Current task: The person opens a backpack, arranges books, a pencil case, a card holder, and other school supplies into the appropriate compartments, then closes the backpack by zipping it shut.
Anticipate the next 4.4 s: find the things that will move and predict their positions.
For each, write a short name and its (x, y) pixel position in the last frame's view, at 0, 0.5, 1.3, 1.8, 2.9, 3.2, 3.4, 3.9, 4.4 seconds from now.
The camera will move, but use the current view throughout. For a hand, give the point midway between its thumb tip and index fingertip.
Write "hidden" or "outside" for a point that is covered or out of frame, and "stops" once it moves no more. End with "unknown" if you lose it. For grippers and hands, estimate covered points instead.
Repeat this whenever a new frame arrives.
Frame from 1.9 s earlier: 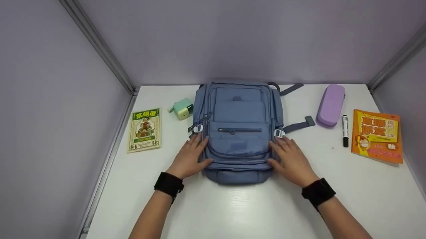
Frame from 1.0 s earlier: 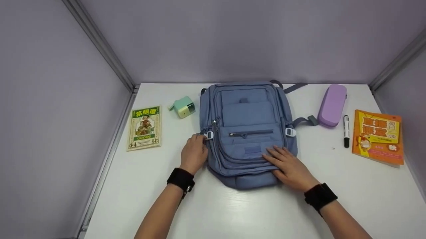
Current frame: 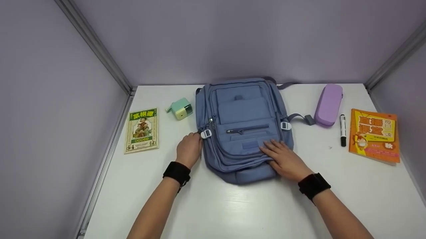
left hand: (202, 140) (208, 157) (206, 164) (206, 157) (213, 167) (222, 170) stops
right hand: (265, 153) (265, 151) (244, 162) (230, 162) (230, 157) (230, 157) (230, 157) (247, 160) (254, 157)

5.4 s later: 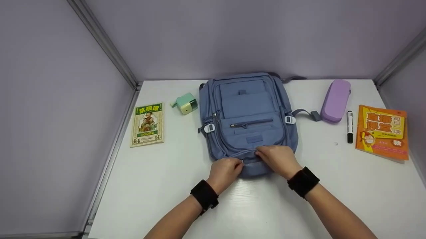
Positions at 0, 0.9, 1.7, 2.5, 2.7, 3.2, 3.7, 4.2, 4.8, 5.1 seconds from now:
left hand: (243, 163) (249, 163) (245, 156) (243, 154) (244, 154) (244, 154) (245, 153) (247, 155) (267, 150) (266, 147)
right hand: (258, 151) (256, 155) (253, 160) (257, 158) (264, 157) (273, 155) (284, 155) (288, 153) (290, 154) (297, 148)

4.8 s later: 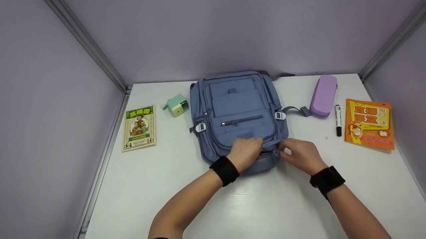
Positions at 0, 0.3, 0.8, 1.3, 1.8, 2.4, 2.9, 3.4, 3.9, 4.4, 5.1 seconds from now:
blue backpack: (238, 121) (238, 122) (239, 122) (241, 124) (241, 126) (241, 127) (241, 127) (243, 126) (245, 125) stops
left hand: (259, 148) (257, 144) (256, 146) (256, 152) (255, 152) (256, 155) (247, 157) (250, 153) (253, 141) (251, 127) (247, 118)
right hand: (281, 150) (288, 143) (292, 133) (291, 125) (289, 118) (286, 115) (286, 116) (287, 111) (292, 107) (290, 124) (291, 121)

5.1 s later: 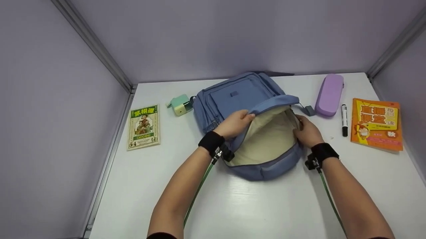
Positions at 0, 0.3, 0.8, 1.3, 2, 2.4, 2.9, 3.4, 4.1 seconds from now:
right hand: (295, 121) (325, 111) (372, 119) (379, 132) (385, 137) stops

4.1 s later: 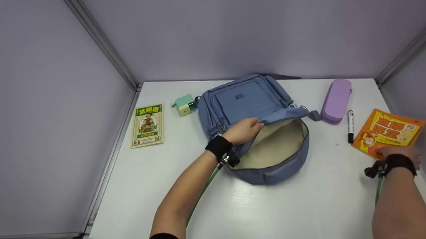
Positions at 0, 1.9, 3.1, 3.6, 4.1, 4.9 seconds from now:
orange book: (389, 136) (387, 121) (297, 142) (284, 138) (284, 143) (289, 143)
left hand: (260, 126) (260, 126) (261, 121) (265, 121) (266, 121) (266, 112)
right hand: (393, 149) (399, 128) (315, 134) (294, 124) (296, 130) (303, 131)

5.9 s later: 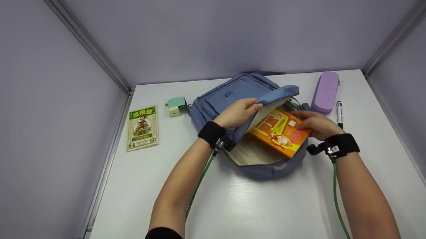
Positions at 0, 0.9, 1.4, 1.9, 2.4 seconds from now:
orange book: (280, 131) (263, 139) stops
left hand: (258, 108) (261, 113) (262, 119) (258, 126) unknown
right hand: (290, 119) (294, 109) (289, 107) (280, 121) unknown

